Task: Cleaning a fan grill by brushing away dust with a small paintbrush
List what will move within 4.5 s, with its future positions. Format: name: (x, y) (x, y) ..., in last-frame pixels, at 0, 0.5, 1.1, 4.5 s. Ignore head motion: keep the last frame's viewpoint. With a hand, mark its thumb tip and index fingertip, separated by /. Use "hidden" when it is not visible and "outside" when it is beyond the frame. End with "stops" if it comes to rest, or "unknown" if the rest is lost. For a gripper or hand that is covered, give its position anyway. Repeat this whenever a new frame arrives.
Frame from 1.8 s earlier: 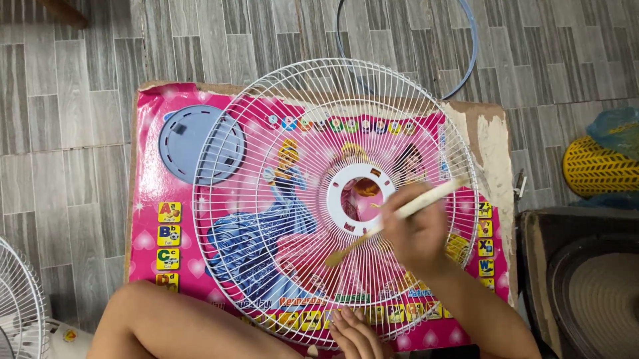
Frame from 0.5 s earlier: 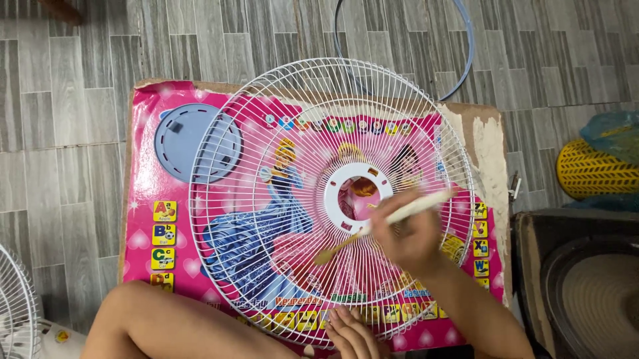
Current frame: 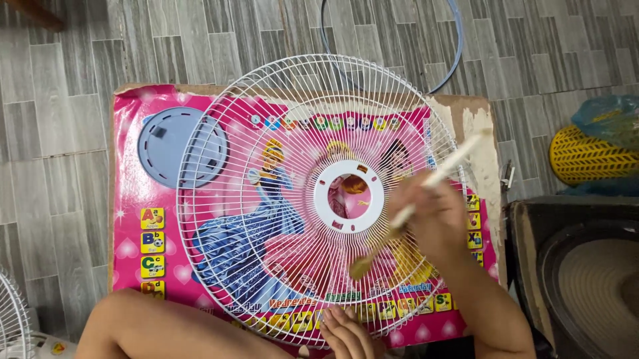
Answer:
small white-handled paintbrush: (419, 197) (351, 252) (347, 255) (353, 240)
right hand: (417, 191)/(405, 201) (338, 252)/(341, 253) (345, 246)/(346, 247) (339, 243)/(355, 223)

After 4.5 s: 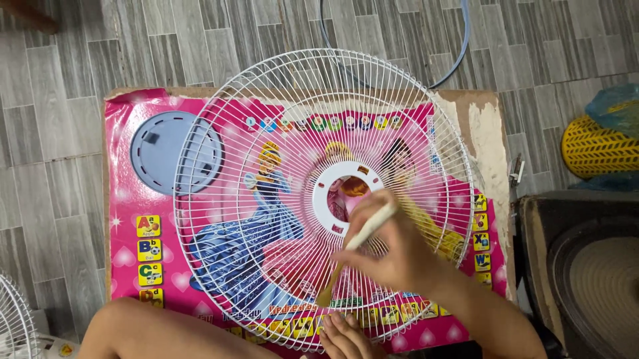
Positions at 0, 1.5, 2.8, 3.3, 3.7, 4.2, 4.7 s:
small white-handled paintbrush: (354, 244) (382, 215) (363, 239) (524, 153) (472, 224) (416, 203) (384, 236)
left hand: (341, 318)/(347, 314) (344, 314)/(350, 311) (355, 316)/(351, 310) unknown
right hand: (340, 247)/(356, 228) (361, 235)/(375, 220) (351, 237)/(364, 229) (554, 144)/(552, 150) (451, 229)/(436, 229) (415, 194)/(408, 189) (372, 237)/(383, 224)

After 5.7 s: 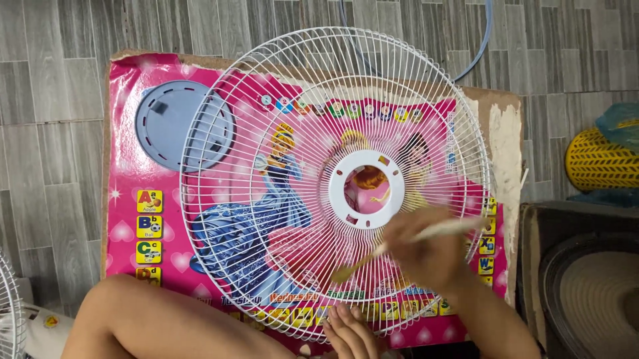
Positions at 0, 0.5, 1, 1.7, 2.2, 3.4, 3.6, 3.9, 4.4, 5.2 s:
small white-handled paintbrush: (404, 240) (423, 218) (422, 209) (431, 209) (401, 237) (468, 187) (468, 188) (433, 202) (427, 211) (443, 222)
right hand: (387, 248)/(405, 235) (393, 229)/(405, 223) (392, 221)/(410, 211) (413, 209)/(436, 203) (386, 229)/(405, 219) (453, 178)/(471, 178) (479, 172)/(470, 174) (427, 202)/(413, 207) (406, 215)/(406, 215) (427, 219)/(422, 225)

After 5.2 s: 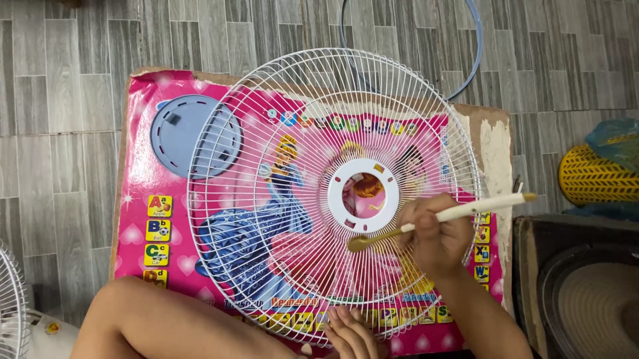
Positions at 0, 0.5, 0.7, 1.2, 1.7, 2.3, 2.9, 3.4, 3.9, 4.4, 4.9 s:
small white-handled paintbrush: (434, 219) (402, 241) (428, 225) (452, 234) (429, 224) (418, 237) (425, 219) (426, 215) (433, 260) (422, 244) (452, 234)
right hand: (420, 217)/(415, 223) (389, 239)/(387, 239) (402, 225)/(403, 228) (426, 228)/(427, 234) (400, 230)/(400, 232) (386, 244)/(388, 252) (397, 222)/(395, 227) (398, 221)/(396, 225) (416, 247)/(416, 253) (397, 246)/(395, 252) (429, 241)/(423, 240)

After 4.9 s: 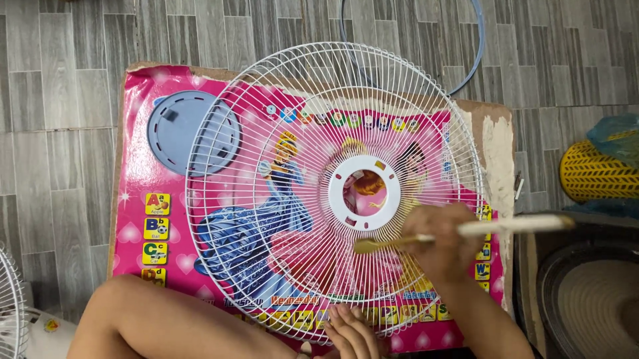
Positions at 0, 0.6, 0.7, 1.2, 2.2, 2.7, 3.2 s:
small white-handled paintbrush: (451, 231) (452, 221) (453, 236) (424, 241) (453, 236) (414, 215) (418, 233)
left hand: (351, 309)/(348, 308) (342, 312)/(345, 307) (344, 314)/(346, 306) (340, 308)/(347, 307) (332, 317)/(345, 307) (339, 306)/(350, 304) (344, 307)/(351, 307)
right hand: (428, 238)/(422, 237) (429, 211)/(424, 220) (436, 226)/(432, 222) (386, 259)/(392, 261) (442, 226)/(455, 216) (423, 205)/(416, 203) (439, 224)/(434, 214)

